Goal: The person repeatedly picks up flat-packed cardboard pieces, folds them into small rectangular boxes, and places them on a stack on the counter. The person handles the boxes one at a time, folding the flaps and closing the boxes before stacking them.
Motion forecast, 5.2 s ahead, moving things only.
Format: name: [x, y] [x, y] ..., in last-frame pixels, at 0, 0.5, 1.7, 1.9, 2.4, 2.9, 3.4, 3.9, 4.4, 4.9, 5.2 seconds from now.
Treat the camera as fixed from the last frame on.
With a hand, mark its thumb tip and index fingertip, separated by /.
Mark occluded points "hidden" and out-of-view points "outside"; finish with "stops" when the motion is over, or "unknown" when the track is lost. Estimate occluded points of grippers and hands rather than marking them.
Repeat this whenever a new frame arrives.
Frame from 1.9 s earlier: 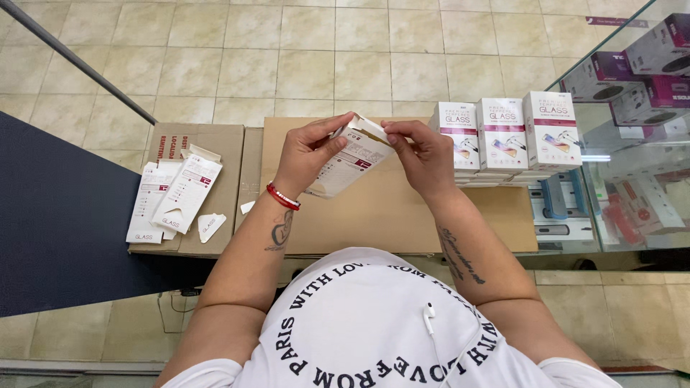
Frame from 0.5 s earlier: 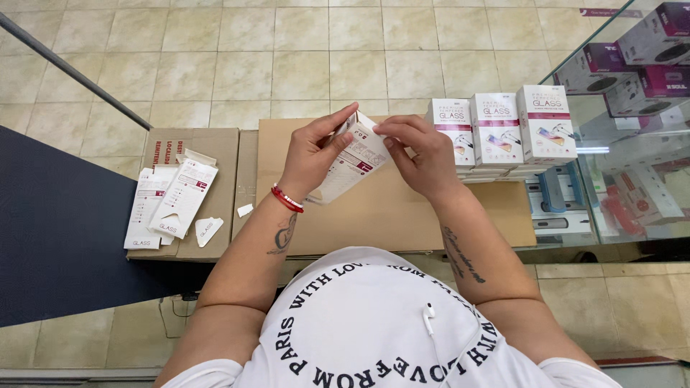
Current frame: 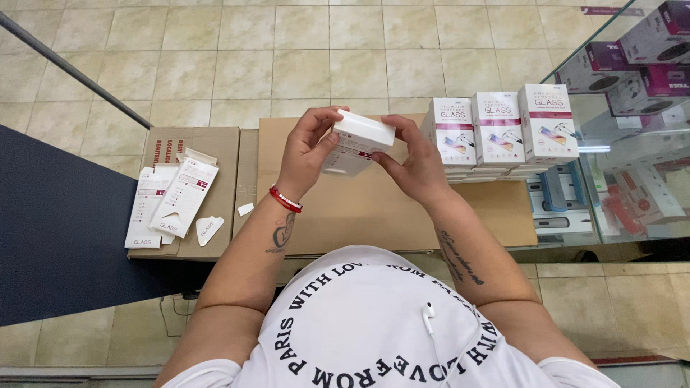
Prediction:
white screen protector box with magenta stripe: [356, 145] [344, 113] [350, 154] [347, 155] [343, 158] [347, 159] [352, 156] [359, 165] [360, 163] [365, 149] [353, 120]
left hand: [338, 131]/[343, 119] [335, 146]/[309, 99] [338, 135]/[341, 115] [339, 136]/[327, 115] [336, 137]/[326, 125] [345, 136]/[351, 111] [352, 145]/[360, 122] [359, 153]/[369, 131] [358, 149]/[367, 130] [352, 157]/[358, 138] [346, 153]/[361, 144]
right hand: [376, 156]/[385, 121] [364, 174]/[359, 149] [382, 117]/[397, 130] [370, 123]/[372, 120] [370, 126]/[370, 120] [368, 131]/[369, 126] [367, 139]/[365, 130] [369, 149]/[369, 138] [372, 146]/[371, 139] [366, 159]/[368, 126] [365, 159]/[366, 134]

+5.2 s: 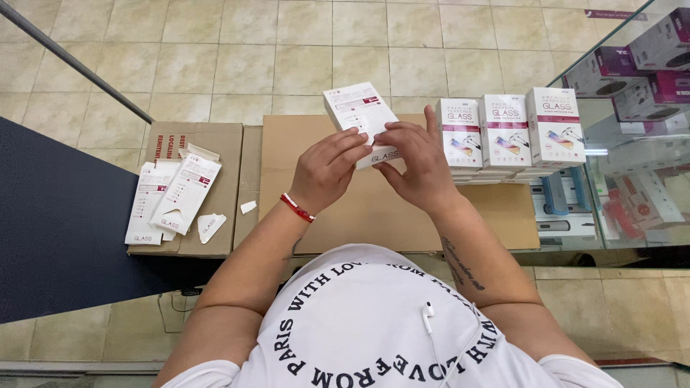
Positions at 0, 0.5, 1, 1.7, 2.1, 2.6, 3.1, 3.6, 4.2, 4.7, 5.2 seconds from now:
white screen protector box with magenta stripe: [362, 122] [375, 128] [421, 129] [464, 125] stops
white screen protector box with red handwriting: [187, 192] [187, 192] [187, 192] [187, 192] [187, 192] [187, 192] [187, 192] [187, 182] [250, 148] [347, 153] [386, 169]
left hand: [355, 156]/[371, 147] [338, 125]/[325, 101] [425, 137]/[394, 109] [466, 139]/[444, 120] [470, 140]/[437, 123] [360, 177]/[361, 179] [205, 227]/[185, 211] [192, 217]/[162, 192] [249, 191]/[207, 150] [338, 171]/[313, 124] [385, 149]/[394, 132]
right hand: [374, 162]/[376, 137] [389, 170]/[416, 116] [439, 178]/[442, 161] [515, 172]/[532, 150] [510, 177]/[525, 153] [407, 165]/[409, 163] [265, 189]/[261, 184] [251, 192]/[250, 185] [271, 177]/[284, 134] [365, 161]/[373, 133] [413, 169]/[422, 137]

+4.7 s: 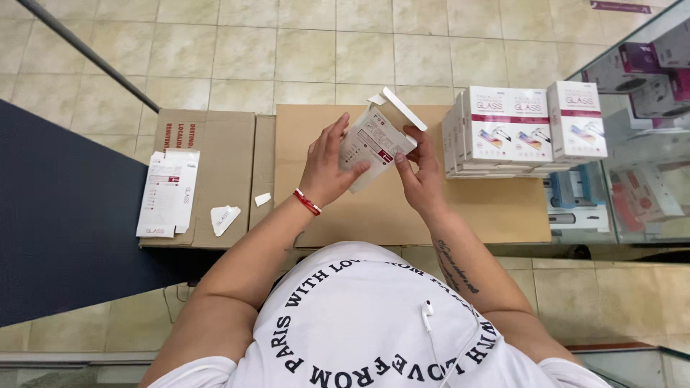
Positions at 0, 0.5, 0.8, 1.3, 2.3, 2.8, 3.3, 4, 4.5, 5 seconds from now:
white screen protector box with red handwriting: [377, 145] [420, 163] [436, 164] [437, 164] [438, 154] [432, 152] [431, 147] [448, 120] [444, 83] [453, 122]
left hand: [369, 165]/[345, 116] [425, 144]/[435, 126] [437, 141]/[446, 130] [445, 145]/[444, 111] [448, 144]/[447, 128] [447, 139]/[444, 121] [443, 137]/[438, 116] [436, 120]/[408, 92] [416, 138]/[401, 90] [409, 168]/[423, 108]
right hand: [399, 155]/[408, 126] [450, 164]/[460, 131] [484, 161]/[490, 150] [474, 151]/[485, 140] [468, 142]/[472, 134] [467, 133]/[473, 127] [468, 137]/[463, 138] [461, 150]/[460, 150] [454, 148]/[472, 116] [485, 124]/[528, 80]

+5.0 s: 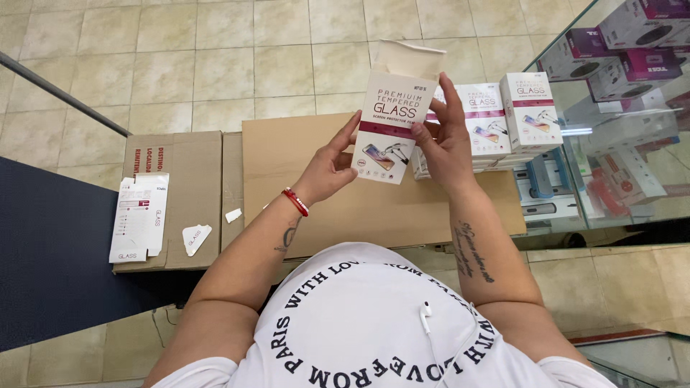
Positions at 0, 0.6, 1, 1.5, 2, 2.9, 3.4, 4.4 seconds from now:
white screen protector box with red handwriting: [391, 124] [377, 148] [377, 153] [376, 158] [376, 160] [370, 156] [369, 156] [374, 144]
left hand: [354, 172]/[357, 113] [354, 147]/[358, 109] [352, 149]/[355, 105] [352, 155]/[355, 109] [360, 156]/[367, 114] [355, 151]/[357, 112] [357, 155]/[362, 122] [355, 161]/[351, 123]
right hand: [414, 123]/[446, 76] [402, 142]/[411, 115] [413, 100]/[412, 93] [407, 121]/[408, 111] [394, 124]/[396, 122] [384, 134]/[375, 127] [382, 133]/[375, 129] [369, 157]/[376, 109]

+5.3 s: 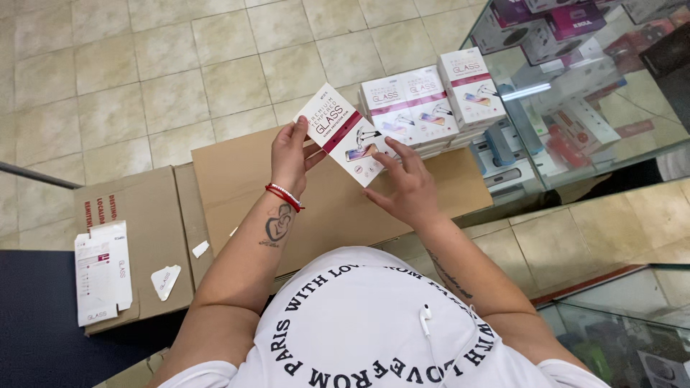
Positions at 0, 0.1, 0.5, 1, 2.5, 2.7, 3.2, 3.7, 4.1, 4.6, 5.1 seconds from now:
white screen protector box with red handwriting: [344, 134] [360, 132] [429, 103] [427, 101] [434, 99] stops
white screen protector box: [102, 274] [102, 274] [102, 274] [102, 274] [102, 274] [102, 274] [102, 274] [123, 253] [126, 242] [145, 195] [260, 164]
left hand: [304, 115]/[312, 120] [323, 111]/[330, 116] [401, 154]/[401, 137] [403, 154]/[406, 142] [321, 184]/[318, 195] [244, 213]/[241, 232] [137, 292]/[113, 284] [141, 276]/[122, 269] [140, 273]/[86, 259] [152, 241]/[85, 219] [265, 205]/[216, 161]
right hand: [367, 190]/[376, 156] [379, 187]/[390, 158] [431, 145]/[447, 132] [428, 144]/[443, 130] [352, 150]/[347, 151] [286, 174]/[282, 174] [232, 241]/[223, 228] [234, 234]/[226, 222] [235, 234]/[228, 222] [203, 228]/[194, 194] [269, 171]/[270, 138]

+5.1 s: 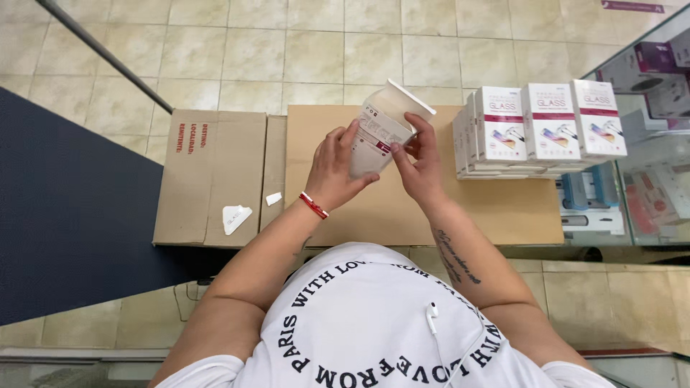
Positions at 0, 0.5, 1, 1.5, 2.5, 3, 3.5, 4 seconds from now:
white screen protector box: [381, 137] [420, 157] [439, 157] [446, 162] [454, 158] [465, 160] [467, 156] [451, 139]
left hand: [375, 177]/[357, 121] [418, 137]/[431, 113] [431, 131]/[436, 108] [455, 142]/[452, 103] [468, 148]/[470, 118] [463, 138]/[458, 114] [462, 138]/[475, 121] [436, 128]/[436, 96]
right hand: [395, 146]/[410, 114] [449, 157]/[452, 137] [516, 137]/[524, 134] [500, 141]/[503, 134] [491, 145]/[490, 139] [492, 145]/[515, 116] [480, 150]/[502, 124] [425, 165]/[472, 99]

